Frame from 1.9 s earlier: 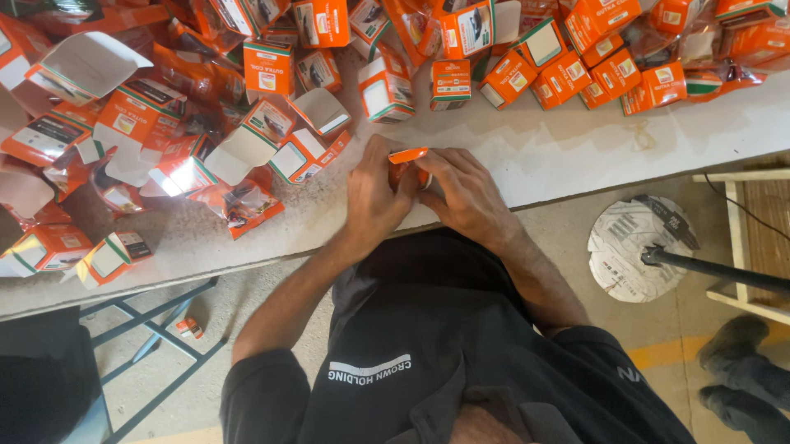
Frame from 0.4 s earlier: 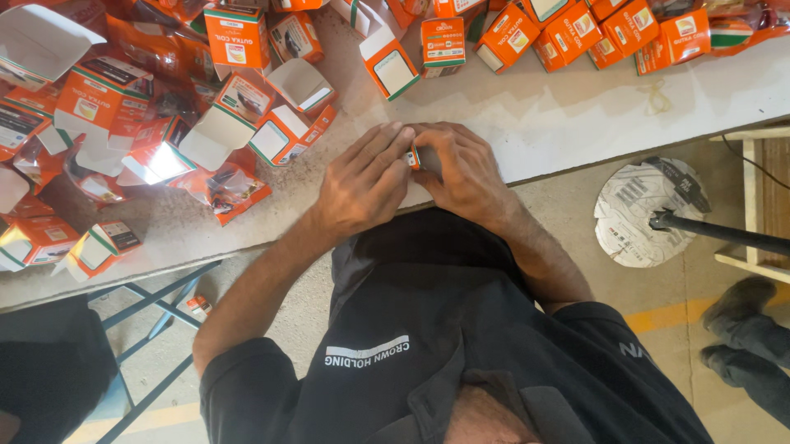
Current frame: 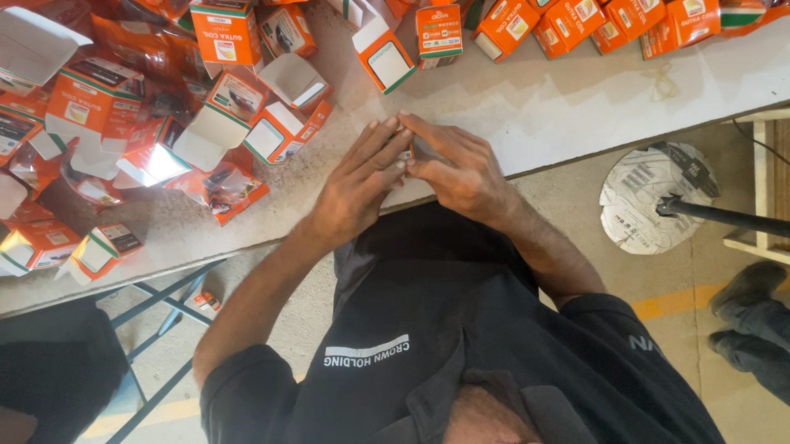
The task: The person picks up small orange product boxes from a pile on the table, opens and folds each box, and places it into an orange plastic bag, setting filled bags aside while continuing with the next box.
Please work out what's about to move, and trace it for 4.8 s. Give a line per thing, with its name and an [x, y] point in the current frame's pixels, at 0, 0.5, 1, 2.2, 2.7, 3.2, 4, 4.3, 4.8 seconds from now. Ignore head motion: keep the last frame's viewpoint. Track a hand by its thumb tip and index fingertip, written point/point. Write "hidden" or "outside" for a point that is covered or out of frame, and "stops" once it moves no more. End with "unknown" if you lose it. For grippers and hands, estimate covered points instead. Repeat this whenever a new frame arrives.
small orange product box: [384, 55] [384, 55] [384, 55] [427, 122] [414, 125] [424, 129] [423, 125] [416, 129] [414, 128]
orange plastic packet: hidden hidden hidden hidden outside [393, 7] [413, 125] stops
right hand: [415, 166]/[417, 163] [406, 172]/[414, 157] [415, 167]/[405, 160] [427, 150]/[440, 91] [422, 159]/[426, 101] [420, 159]/[432, 108] [427, 158]/[434, 107] [422, 161]/[441, 98] [428, 157]/[425, 130]

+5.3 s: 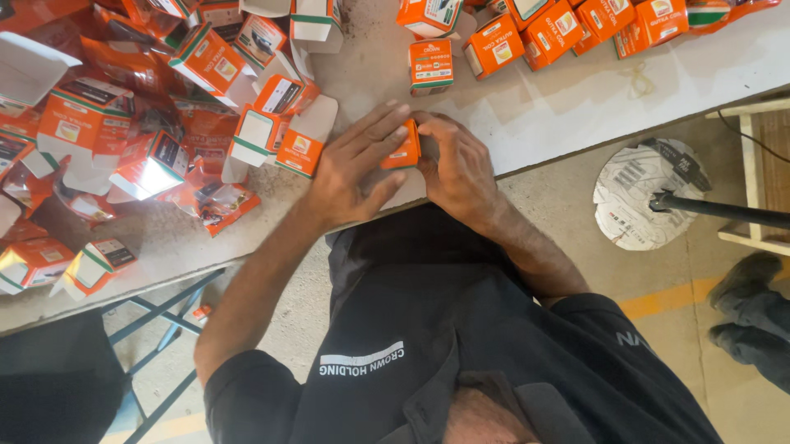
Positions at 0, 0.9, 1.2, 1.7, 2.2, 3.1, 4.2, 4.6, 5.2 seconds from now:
small orange product box: [400, 146] [445, 129] hidden hidden hidden hidden hidden hidden hidden
small orange product box: hidden hidden hidden [451, 137] [425, 139] [408, 141] [399, 141] [406, 142] [400, 150]
orange plastic packet: hidden hidden hidden hidden outside [409, 143] [398, 142] hidden hidden
left hand: [394, 170]/[402, 134] [406, 129]/[406, 103] [437, 7]/outside unknown
right hand: [415, 155]/[425, 127] [449, 132]/[464, 83] [488, 115]/[525, 53] [431, 157]/[456, 106] [415, 166]/[425, 116] [413, 169]/[417, 119] [405, 167]/[407, 140] [410, 163]/[428, 136] [400, 174]/[406, 121]

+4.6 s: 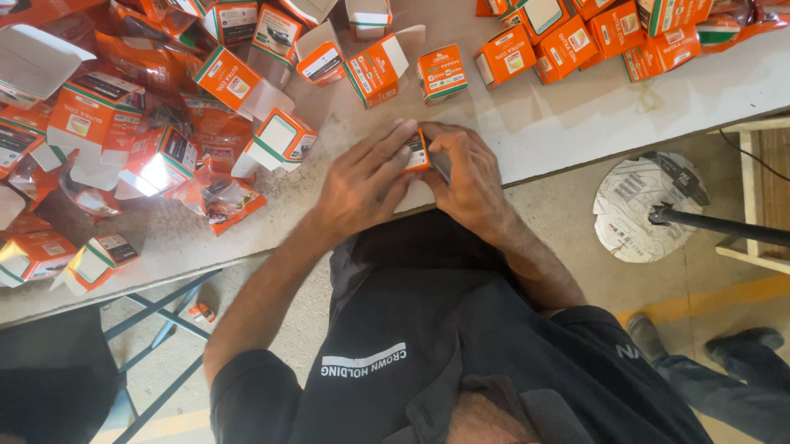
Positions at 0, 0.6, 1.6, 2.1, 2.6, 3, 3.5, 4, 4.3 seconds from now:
small orange product box: [415, 150] [410, 158] [617, 57] [649, 49] stops
small orange product box: [375, 72] [375, 72] [375, 72] [408, 18] [475, 72] [504, 90] [527, 88] [510, 98] [479, 125]
closed orange product box: [442, 72] [442, 72] [558, 14] [567, 4] stops
closed orange product box: [505, 55] [505, 55] [588, 32] [607, 26] stops
left hand: [408, 180]/[405, 151] [405, 183]/[399, 169] [596, 96]/outside [418, 69]/[394, 7] [440, 117]/[429, 68] [412, 7]/outside unknown
right hand: [417, 171]/[437, 145] [407, 181]/[415, 129] [603, 89]/[679, 40] [603, 107]/[672, 58] [441, 127]/[467, 59] [471, 125]/[499, 76] [467, 129]/[498, 79] [465, 134]/[500, 83] [454, 154]/[472, 102]

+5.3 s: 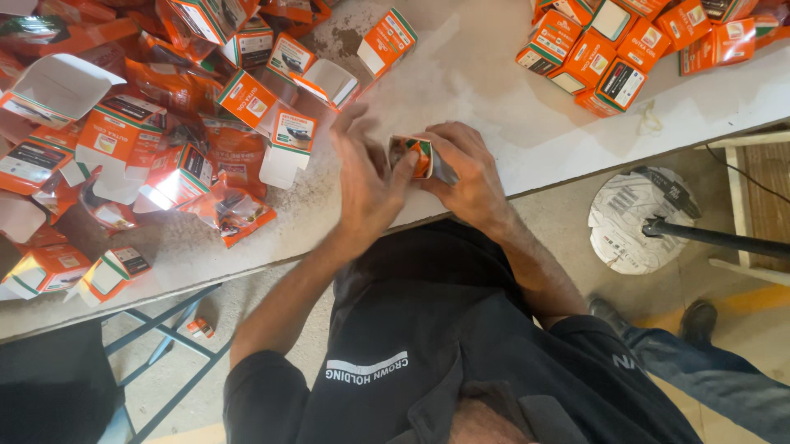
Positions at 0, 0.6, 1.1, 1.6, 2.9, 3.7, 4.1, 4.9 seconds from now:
small orange product box: [417, 159] [395, 166] [409, 175] [413, 171] hidden hidden hidden hidden
small orange product box: [306, 68] [306, 68] [306, 68] [306, 68] [451, 149] [442, 149] stops
orange plastic packet: [416, 157] [395, 169] hidden hidden hidden hidden hidden hidden
orange plastic packet: hidden hidden hidden hidden [458, 10] [438, 148] stops
left hand: [408, 150]/[386, 123] [376, 177]/[394, 154] [401, 189]/[414, 167] [413, 207]/[404, 186] [452, 17]/outside [449, 172]/[434, 147] [448, 171]/[439, 140] [434, 150]/[431, 131]
right hand: [417, 184]/[423, 136] [408, 191]/[406, 160] [419, 187]/[433, 163] [417, 191]/[425, 154] [435, 170]/[453, 127] [437, 179]/[453, 135] [435, 177]/[459, 119] [439, 180]/[468, 119]

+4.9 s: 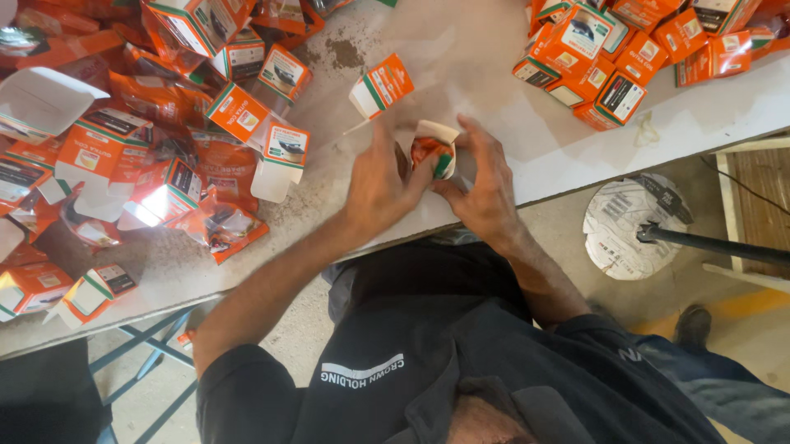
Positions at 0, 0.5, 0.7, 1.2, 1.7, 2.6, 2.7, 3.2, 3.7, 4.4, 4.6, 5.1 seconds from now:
small orange product box: [433, 154] [428, 152] [428, 152] [435, 161] [445, 134] hidden hidden hidden hidden hidden hidden hidden
small orange product box: [381, 86] [381, 86] [381, 86] [381, 86] [381, 86] [442, 151] [442, 154] [433, 148] [433, 139] [423, 142] [425, 146] [428, 149]
orange plastic packet: hidden hidden hidden hidden hidden hidden [429, 54] [433, 156] [430, 139] [421, 142] hidden hidden
left hand: [430, 156]/[426, 137] [400, 165]/[432, 141] [428, 150]/[426, 148] [424, 183]/[429, 161] [408, 161]/[412, 134] unknown
right hand: [435, 186]/[464, 124] [429, 180]/[431, 142] [428, 177]/[432, 148] [430, 176]/[453, 153] [441, 155]/[470, 120] [430, 172]/[448, 126] [429, 177]/[444, 133] [430, 177]/[434, 135] [423, 177]/[436, 134] [428, 169]/[429, 141] [424, 168]/[432, 138] [426, 171]/[454, 144]

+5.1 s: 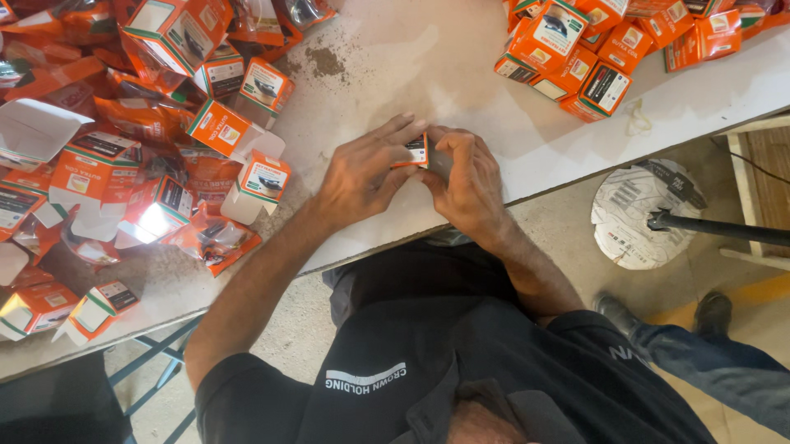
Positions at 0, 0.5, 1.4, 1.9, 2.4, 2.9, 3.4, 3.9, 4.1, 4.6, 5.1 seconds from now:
small orange product box: [220, 127] [220, 127] [434, 119] [427, 150] [428, 156] [420, 153] [406, 153] [408, 151] [410, 151] [408, 155] [408, 161]
orange plastic packet: hidden hidden hidden [351, 76] [396, 183] [415, 151] [404, 154] [406, 159] hidden hidden hidden
left hand: [414, 175]/[408, 158] [389, 185]/[395, 167] [337, 75]/[344, 25] [339, 84]/[349, 45] [403, 188]/[393, 182] [427, 158]/[421, 143] [411, 142]/[397, 132] [398, 145]/[399, 143] [404, 150]/[404, 136] [406, 178]/[407, 155] [395, 182]/[395, 174]
right hand: [417, 171]/[442, 143] [434, 158]/[433, 119] [432, 152]/[438, 95] [419, 175]/[427, 129] [422, 181]/[433, 137] [424, 179]/[434, 134] [418, 180]/[430, 136] [422, 176]/[413, 146] [421, 176]/[421, 148] [423, 171]/[433, 135] [419, 180]/[420, 155]

